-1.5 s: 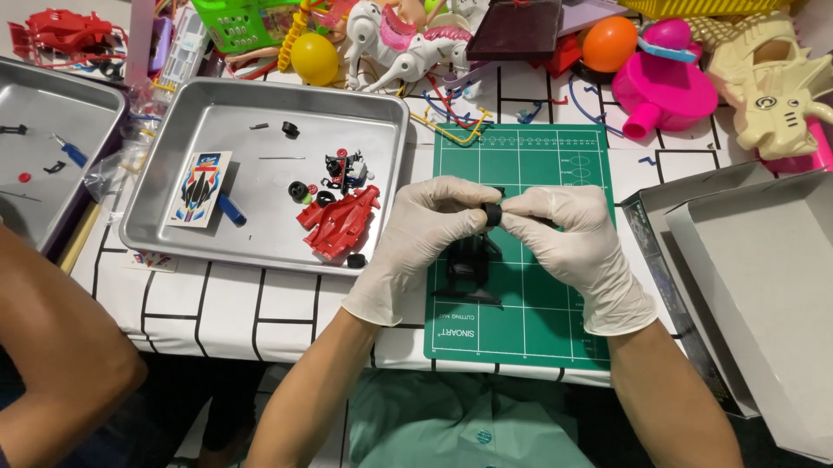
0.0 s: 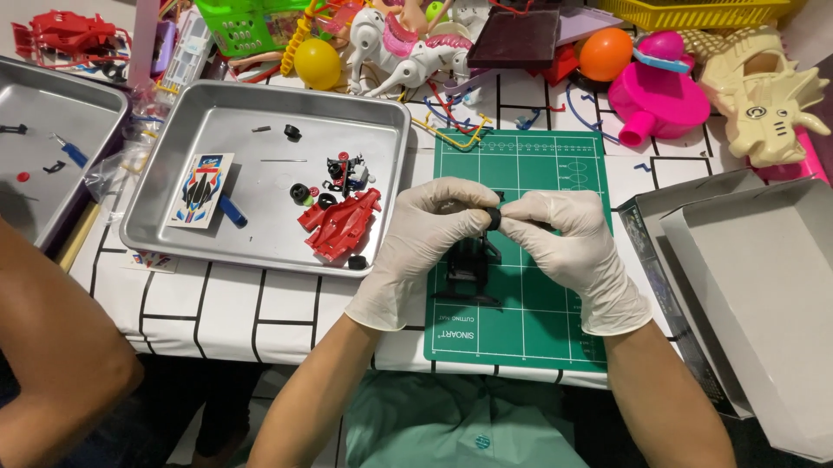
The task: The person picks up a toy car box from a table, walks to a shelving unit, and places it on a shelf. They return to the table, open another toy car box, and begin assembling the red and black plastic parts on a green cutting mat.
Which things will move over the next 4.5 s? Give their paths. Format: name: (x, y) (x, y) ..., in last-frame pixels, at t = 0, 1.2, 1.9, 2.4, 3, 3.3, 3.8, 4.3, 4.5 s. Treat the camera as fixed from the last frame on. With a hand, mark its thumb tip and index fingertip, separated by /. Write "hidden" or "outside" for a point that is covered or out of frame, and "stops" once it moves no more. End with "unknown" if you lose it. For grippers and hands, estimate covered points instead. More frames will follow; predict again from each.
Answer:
black toy wheel with metal axle: (492, 218) (492, 216) (503, 208) (493, 202) (490, 193) (493, 204) (486, 203) stops
left hand: (499, 211)/(490, 193) (499, 223)/(491, 197) (500, 217)/(498, 186) (497, 211)/(492, 178) (487, 198)/(485, 170) (494, 206)/(491, 183) (491, 202)/(486, 185) (503, 214)/(492, 183) (496, 207)/(489, 179)

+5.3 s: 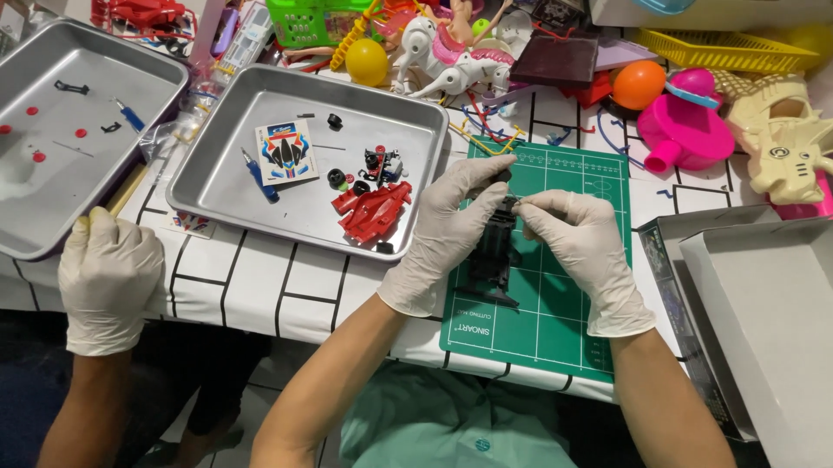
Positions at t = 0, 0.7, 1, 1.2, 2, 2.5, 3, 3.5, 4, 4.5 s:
black toy wheel with metal axle: (508, 198) (522, 201) (525, 202) (525, 201) (520, 200) (521, 196) (519, 189) (677, 122) (571, 187) (546, 190)
left hand: (511, 184)/(511, 155) (526, 205)/(524, 179) (519, 207)/(530, 193) (515, 202)/(528, 188) (517, 209)/(516, 190) (518, 202)/(523, 184) (519, 188)/(514, 162) (426, 185)/(440, 172) (451, 306)/(464, 294) (451, 309)/(431, 323)
right hand: (521, 207)/(514, 207) (519, 209)/(519, 214) (524, 216)/(527, 230) (527, 209)/(527, 220) (524, 208)/(523, 214) (528, 207)/(527, 213) (530, 204)/(526, 189) (655, 141)/(673, 125) (575, 210)/(576, 196) (551, 212)/(554, 194)

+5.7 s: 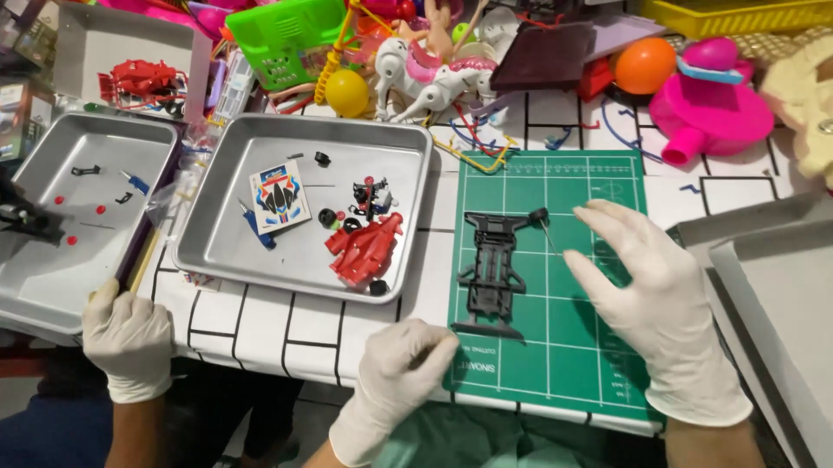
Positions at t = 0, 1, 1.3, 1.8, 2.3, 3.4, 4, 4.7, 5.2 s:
left hand: (452, 336)/(444, 352) (436, 330)/(446, 322) (438, 330)/(449, 318) unknown
right hand: (572, 248)/(582, 209) outside outside outside unknown

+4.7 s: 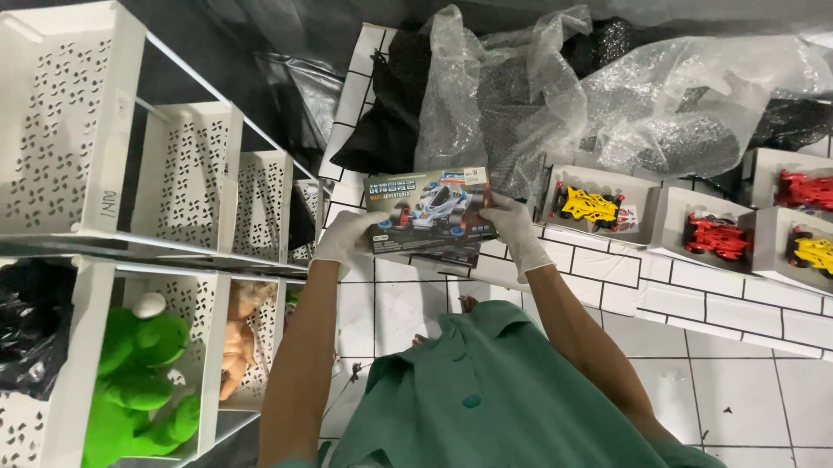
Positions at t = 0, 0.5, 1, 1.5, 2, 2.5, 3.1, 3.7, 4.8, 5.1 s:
printed toy car box lid: (428, 209) (416, 188) (294, 166) (299, 191) (330, 193) (414, 202) (421, 199) (416, 206) stops
yellow toy car body shell: hidden hidden (417, 206) (408, 206) (423, 197) (482, 172) (423, 208) (388, 223) (404, 232) (403, 232)
black toy car chassis with red rollers: hidden hidden (411, 210) (404, 211) (419, 202) (473, 176) (414, 210) (381, 225) (400, 235) (400, 236)
left hand: (395, 211)/(381, 221) (354, 176)/(348, 189) (249, 223)/(255, 235) (249, 251)/(262, 261) (279, 240)/(290, 247) (349, 219)/(350, 229) (366, 221)/(364, 231) (393, 204)/(383, 222) (412, 208)/(394, 217) (422, 205)/(402, 215)
right hand: (477, 212)/(485, 196) (480, 183)/(483, 175) (433, 225)/(428, 187) (424, 224)/(413, 188) (432, 220)/(422, 180) (483, 204)/(480, 149) (431, 234)/(421, 184) (399, 251)/(386, 194) (443, 247)/(446, 240) (438, 249)/(443, 245)

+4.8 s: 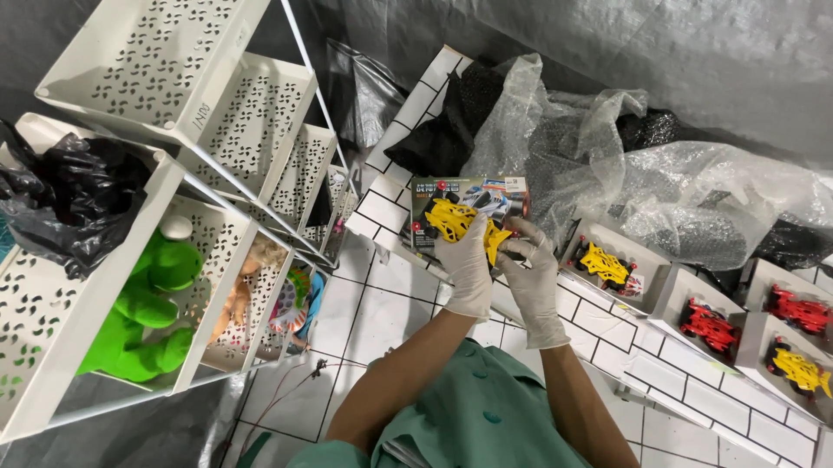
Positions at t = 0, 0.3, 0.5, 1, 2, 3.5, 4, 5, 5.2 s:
yellow toy car body shell: (465, 226) (466, 225) (463, 222) (469, 224) (466, 206) (488, 203) (490, 202) stops
black toy car chassis with red rollers: (461, 229) (463, 229) (462, 227) (468, 233) (464, 216) (452, 213) (474, 218) (495, 244) (498, 243)
left hand: (486, 205)/(458, 211) (493, 206)/(462, 213) (490, 206)/(458, 213) (456, 200)/(446, 225) (457, 174)/(447, 193) (419, 191)/(444, 190) (427, 233)/(463, 210) (477, 201)/(480, 225) (478, 199)/(482, 223)
right hand: (491, 253)/(498, 246) (494, 250)/(501, 247) (495, 251)/(501, 249) (522, 220)/(530, 203) (461, 227)/(471, 205) (487, 203)/(484, 187) (472, 219)/(471, 210) (486, 238)/(489, 232) (490, 237)/(499, 236)

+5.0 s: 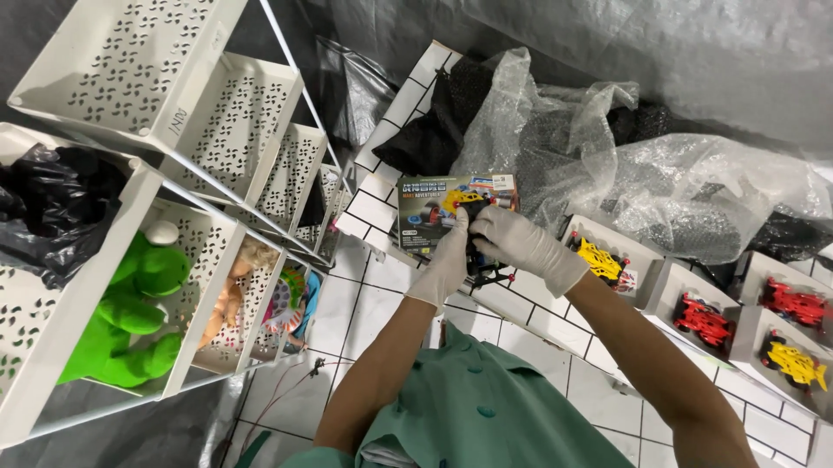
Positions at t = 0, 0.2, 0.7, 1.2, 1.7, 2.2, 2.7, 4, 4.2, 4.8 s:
black toy car chassis with red rollers: (482, 243) (485, 242) (483, 246) (470, 231) (435, 221) (429, 220) (444, 216) (454, 220) stops
blue and white AA battery: hidden hidden hidden (473, 228) (432, 215) (429, 213) (448, 209) (480, 204) (484, 201) (496, 193)
blue and white AA battery: hidden hidden hidden (465, 230) (425, 218) (422, 217) (440, 211) (448, 218) (448, 214) (454, 213)
left hand: (463, 200)/(468, 224) (464, 199)/(470, 221) (459, 207)/(466, 224) (459, 189)/(469, 211) (441, 210)/(435, 208) (419, 203)/(422, 203) (429, 196)/(440, 199) (430, 193)/(441, 206) (436, 187)/(455, 201) (446, 192)/(451, 205)
right hand: (473, 238)/(476, 231) (477, 236)/(486, 235) (476, 243)/(485, 238) (494, 214)/(495, 198) (459, 211)/(460, 200) (438, 208)/(438, 193) (441, 226)/(442, 190) (473, 199)/(461, 186) (456, 214)/(451, 204) (448, 226)/(457, 217)

